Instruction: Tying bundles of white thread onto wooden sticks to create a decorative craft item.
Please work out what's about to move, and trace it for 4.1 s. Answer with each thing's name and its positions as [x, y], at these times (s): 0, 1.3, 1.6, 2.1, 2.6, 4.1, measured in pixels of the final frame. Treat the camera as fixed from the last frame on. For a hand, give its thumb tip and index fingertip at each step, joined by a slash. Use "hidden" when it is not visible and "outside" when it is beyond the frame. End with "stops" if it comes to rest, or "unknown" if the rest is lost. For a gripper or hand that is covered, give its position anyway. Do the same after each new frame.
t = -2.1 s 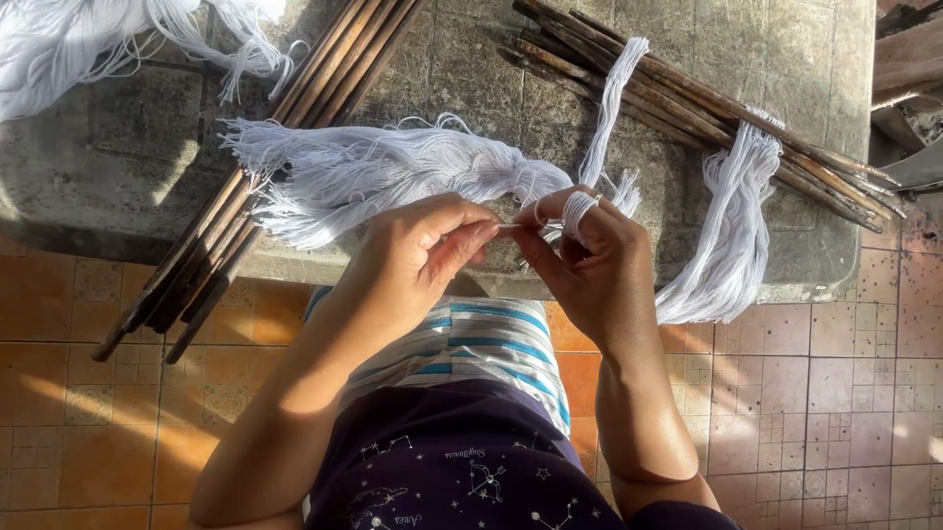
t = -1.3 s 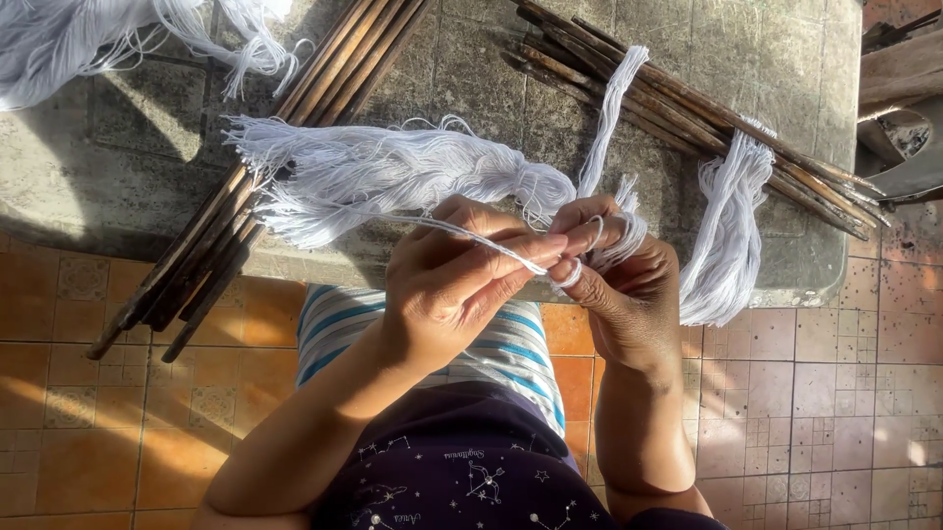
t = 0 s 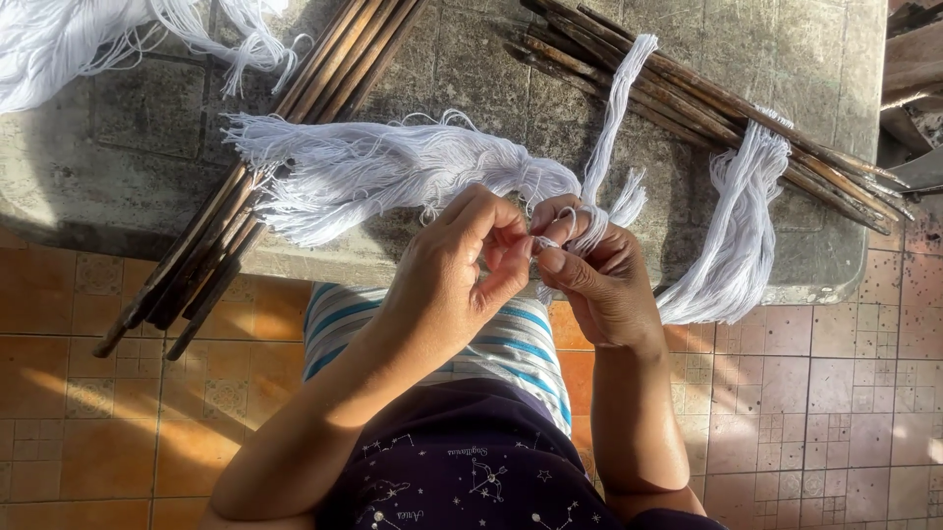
small bunch of looped white threads: [586, 228] [581, 235] [586, 235] [573, 233] [591, 215] [584, 206]
left hand: [523, 248]/[514, 245] [515, 209]/[505, 204] [522, 222]/[510, 216] [500, 198]/[489, 196] [516, 206]/[515, 209] [522, 289]/[515, 314]
right hand: [548, 256]/[549, 254] [528, 231]/[521, 231] [525, 232]/[526, 230] [527, 228]/[519, 226] [519, 224]/[525, 224] [704, 126]/[576, 121]

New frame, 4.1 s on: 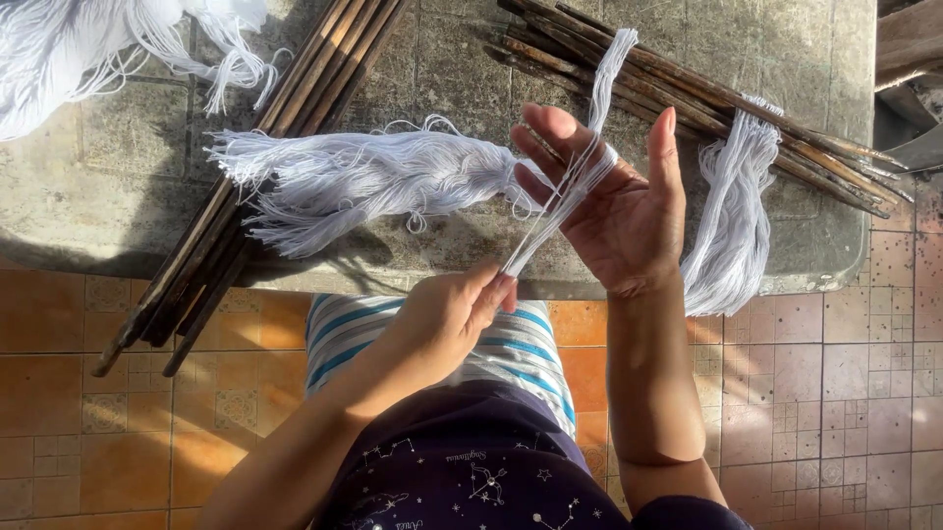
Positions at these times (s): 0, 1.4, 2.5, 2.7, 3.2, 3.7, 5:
small bunch of looped white threads: [563, 206] [652, 449] [547, 205] [520, 230] [524, 220] [527, 222] [567, 241]
left hand: [507, 291]/[502, 316] [496, 175]/[503, 171] [446, 196]/[446, 213] [483, 205]/[499, 227] [480, 226]/[474, 247] [477, 250]/[471, 262] [501, 245]/[483, 265]
right hand: [676, 120]/[548, 121] outside/[862, 509] [490, 207]/[489, 218] [468, 239]/[470, 249] [497, 225]/[477, 224] [495, 217]/[473, 211] [502, 255]/[514, 228]

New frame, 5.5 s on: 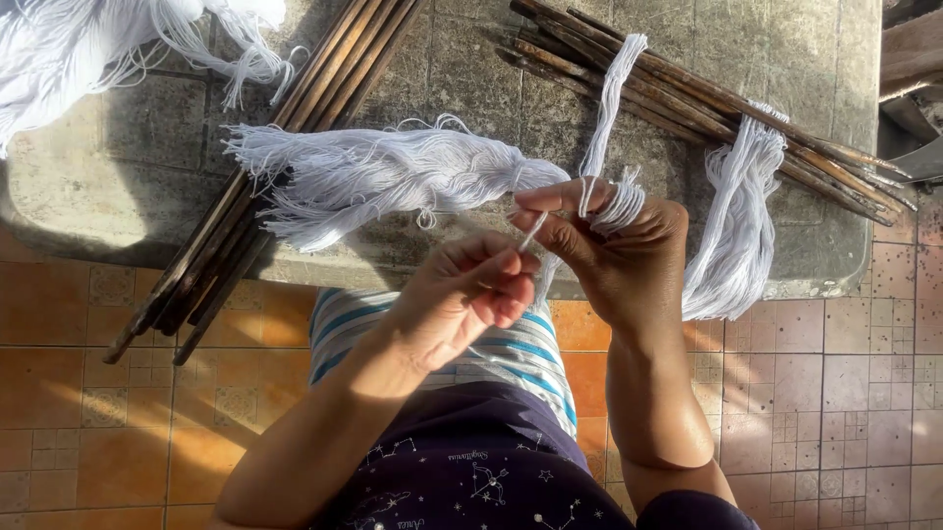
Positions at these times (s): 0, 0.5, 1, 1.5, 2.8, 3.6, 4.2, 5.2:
small bunch of looped white threads: [616, 209] [629, 233] [606, 220] [597, 212] [582, 215] [583, 207] [572, 226] [549, 228]
left hand: [514, 265]/[523, 272] [532, 243]/[545, 226] [544, 238]/[536, 228] [532, 221]/[537, 212] [519, 206]/[533, 186] [521, 278]/[524, 293] [550, 241]/[535, 235] [542, 254]/[542, 209]
right hand: [531, 228]/[532, 213] [551, 256]/[559, 239] [546, 219]/[548, 218] [558, 218]/[542, 217] [520, 227]/[523, 211] [651, 166]/[565, 153] [605, 208]/[521, 198] [580, 220]/[532, 225]

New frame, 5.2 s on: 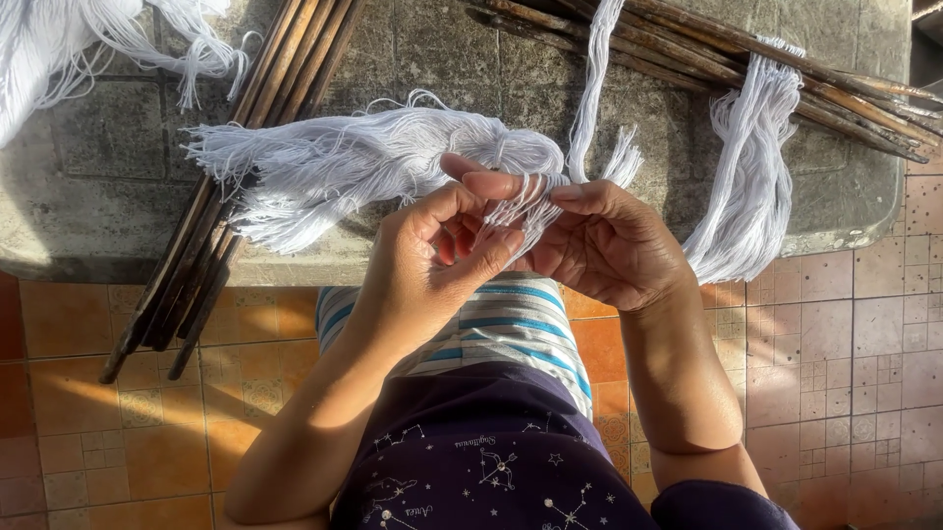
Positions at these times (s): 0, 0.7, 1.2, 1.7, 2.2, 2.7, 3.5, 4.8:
small bunch of looped white threads: [526, 211] [518, 214] [514, 215] [512, 216] [547, 204] [632, 162] [640, 361] [536, 182]
left hand: [518, 241]/[514, 191] [502, 238]/[509, 192] [520, 234]/[517, 201] [513, 242]/[515, 219] [524, 270]/[518, 271] [476, 200]/[471, 193] [475, 168]/[488, 158] [403, 156]/[412, 129]
right hand: [562, 198]/[509, 208] [555, 197]/[492, 194] [548, 201]/[466, 198] [554, 199]/[497, 207] [591, 136]/[556, 157] [584, 165]/[589, 172] [566, 308]/[571, 299] [479, 191]/[485, 197]

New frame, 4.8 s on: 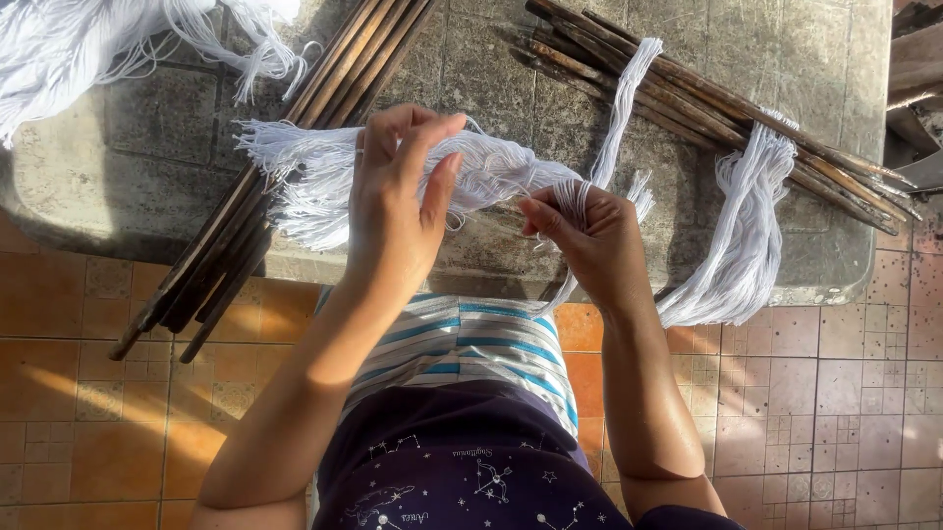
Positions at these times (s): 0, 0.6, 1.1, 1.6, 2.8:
small bunch of looped white threads: [570, 206] [562, 226] [577, 231] [556, 241] [572, 223]
left hand: [457, 167]/[469, 145] [530, 231]/[529, 233] [530, 247]/[525, 244] [535, 220]/[531, 226] [500, 255]/[494, 247]
right hand: [517, 208]/[521, 214] [553, 231]/[529, 221] [540, 231]/[529, 233] [522, 249]/[525, 277] [512, 237]/[520, 223]

